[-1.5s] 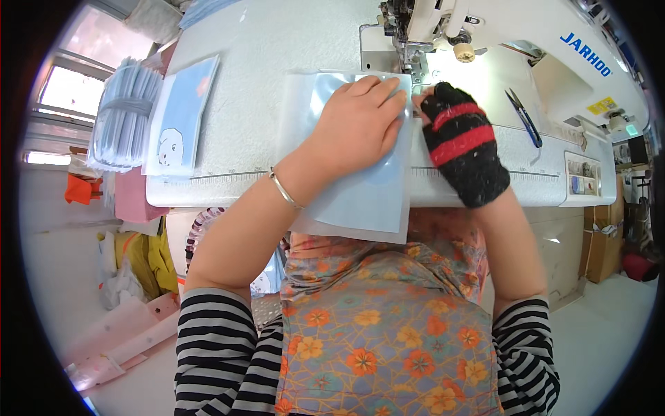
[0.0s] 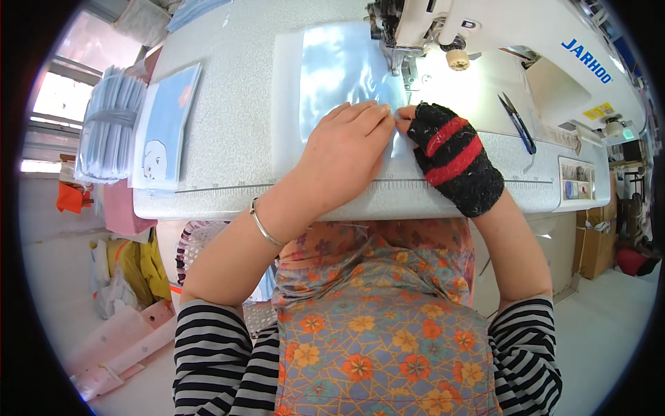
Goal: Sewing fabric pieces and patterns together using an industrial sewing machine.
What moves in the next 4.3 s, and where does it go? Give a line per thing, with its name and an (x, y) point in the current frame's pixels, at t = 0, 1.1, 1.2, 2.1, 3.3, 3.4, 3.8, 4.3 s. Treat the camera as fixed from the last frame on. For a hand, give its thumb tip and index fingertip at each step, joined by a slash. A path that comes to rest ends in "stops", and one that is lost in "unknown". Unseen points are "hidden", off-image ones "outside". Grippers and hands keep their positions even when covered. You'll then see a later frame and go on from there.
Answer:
light blue plastic panel with dot: (343, 96) (335, 50) (336, 48) (323, 120) (326, 96) (324, 97) (350, 117) (357, 105)
left hand: (377, 144)/(389, 121) (365, 98)/(384, 81) (365, 99)/(384, 82) (378, 123)/(385, 86) (368, 99)/(380, 81) (369, 99)/(379, 80) (384, 121)/(380, 92) (390, 141)/(392, 102)
right hand: (422, 141)/(400, 122) (416, 124)/(398, 97) (417, 124)/(399, 98) (419, 131)/(394, 105) (405, 123)/(394, 94) (406, 120)/(395, 91) (413, 116)/(399, 94) (417, 123)/(404, 109)

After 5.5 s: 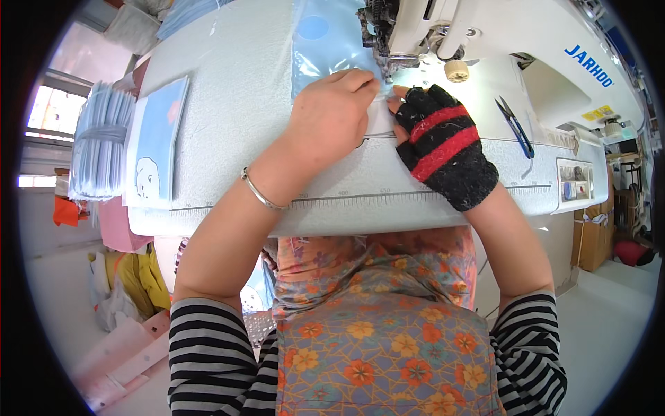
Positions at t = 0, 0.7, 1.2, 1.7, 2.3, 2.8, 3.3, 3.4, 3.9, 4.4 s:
light blue plastic panel with dot: (335, 50) (326, 56) (322, 120) (323, 118) (312, 95) (308, 62) (311, 58) (310, 57) outside outside
left hand: (357, 107)/(372, 89) (360, 110)/(373, 92) (373, 134)/(376, 101) (375, 134)/(377, 92) (373, 129)/(382, 107) (364, 96)/(375, 83) (343, 81)/(335, 66) (332, 82)/(330, 70) outside (120, 118)/(111, 109)
right hand: (406, 129)/(396, 105) (403, 115)/(401, 85) (408, 131)/(391, 110) (409, 139)/(391, 117) (399, 143)/(391, 113) (402, 127)/(394, 102) (411, 127)/(400, 105) (411, 127)/(400, 104) (399, 131)/(385, 109) (414, 125)/(401, 108)

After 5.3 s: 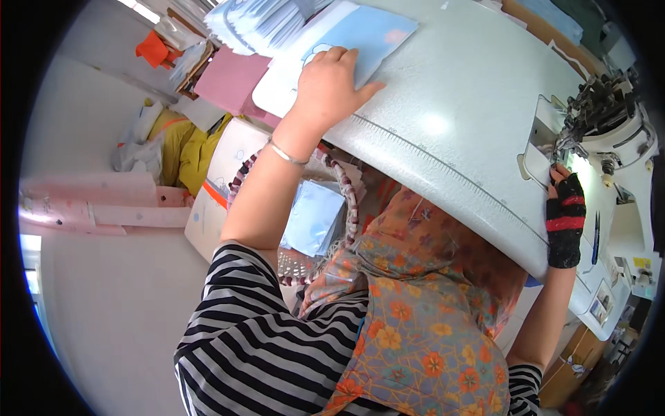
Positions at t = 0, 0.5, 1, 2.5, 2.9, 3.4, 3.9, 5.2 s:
light blue plastic panel with cartoon print: (348, 50) (356, 45) (353, 53) (486, 178) (483, 179) (485, 185) (494, 180) (531, 134)
left hand: (368, 75)/(355, 56) (365, 67)/(352, 68) (353, 55)/(342, 55) (532, 138)/(537, 126) (530, 138)/(527, 131) (519, 173)/(528, 160) (538, 175)/(552, 157) (526, 189)/(536, 182)
right hand: (553, 185)/(552, 169) (551, 189)/(551, 172) (550, 187)/(548, 171) (516, 203)/(516, 185) (517, 206)/(515, 186) (521, 200)/(521, 192) (550, 179)/(550, 162) (543, 205)/(540, 185)

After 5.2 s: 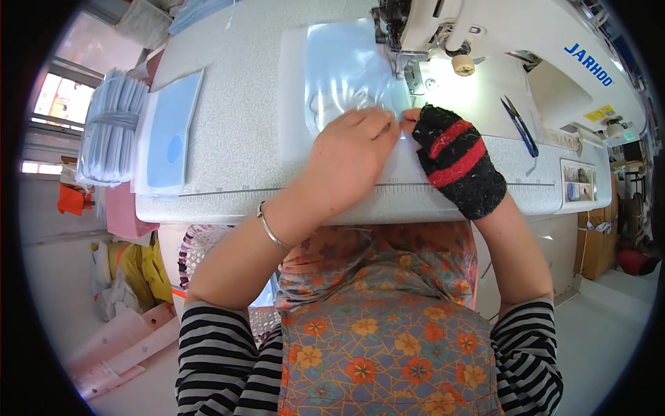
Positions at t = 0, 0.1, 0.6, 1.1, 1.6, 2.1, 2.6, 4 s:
light blue plastic panel with cartoon print: (348, 88) (347, 81) (339, 47) (335, 52) (323, 117) (327, 114) (324, 88) (352, 98)
left hand: (383, 146)/(392, 129) (380, 136)/(391, 121) (368, 96)/(386, 84) (363, 92)/(372, 81) (388, 126)/(388, 89) (387, 119)/(392, 96) (374, 102)/(388, 86) (394, 144)/(394, 113)
right hand: (425, 142)/(406, 126) (427, 137)/(406, 119) (422, 124)/(401, 100) (425, 116)/(404, 96) (420, 123)/(398, 101) (423, 128)/(399, 104) (406, 129)/(399, 98) (418, 123)/(406, 110)

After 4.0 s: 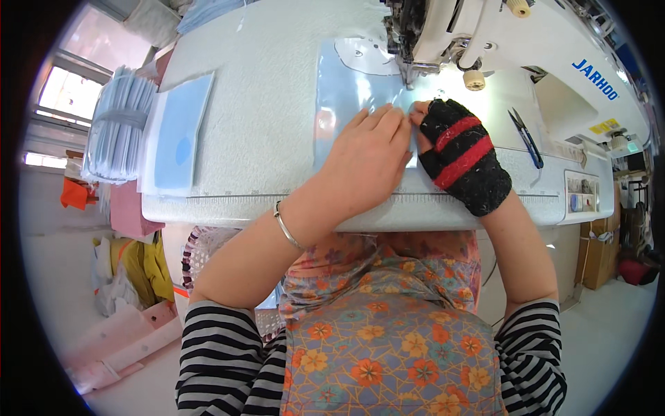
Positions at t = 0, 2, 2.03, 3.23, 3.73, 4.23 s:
light blue plastic panel with cartoon print: (364, 106) (343, 118) (344, 118) (333, 56) (308, 83) (223, 279)
left hand: (403, 153)/(405, 122) (408, 136)/(401, 90) (408, 136)/(401, 90) (379, 89)/(388, 71) (284, 124)/(297, 102) (222, 295)/(210, 279)
right hand: (427, 132)/(416, 119) (434, 135)/(414, 110) (434, 135)/(414, 109) (436, 130)/(416, 113) (435, 126)/(419, 118) (462, 98)/(447, 89)

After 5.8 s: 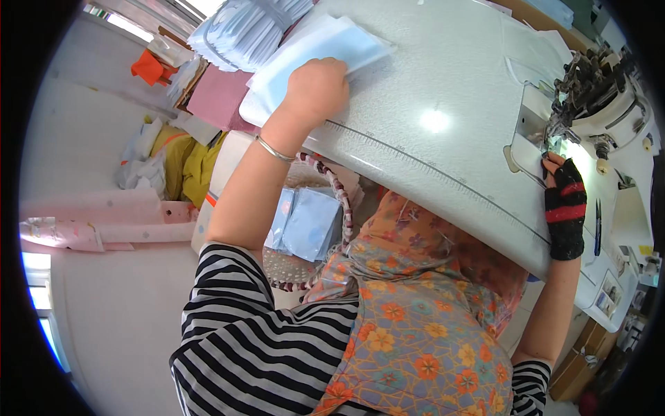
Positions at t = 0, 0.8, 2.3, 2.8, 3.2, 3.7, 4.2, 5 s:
light blue plastic panel with dot: (324, 64) (474, 181) (469, 181) (480, 182) (487, 178) (502, 149) (517, 111) (519, 91)
left hand: (350, 79)/(336, 75) (522, 189)/(501, 172) (524, 134)/(522, 126) (526, 172)/(538, 150) (528, 166)/(538, 145) (517, 194)/(532, 162) (517, 166)/(532, 157) (518, 136)/(535, 134)
right hand: (550, 173)/(545, 162) (527, 217)/(527, 198) (507, 187)/(508, 175) (543, 173)/(540, 152) (539, 192)/(537, 168) (538, 196)/(533, 171) (541, 194)/(537, 165) (537, 186)/(536, 152)

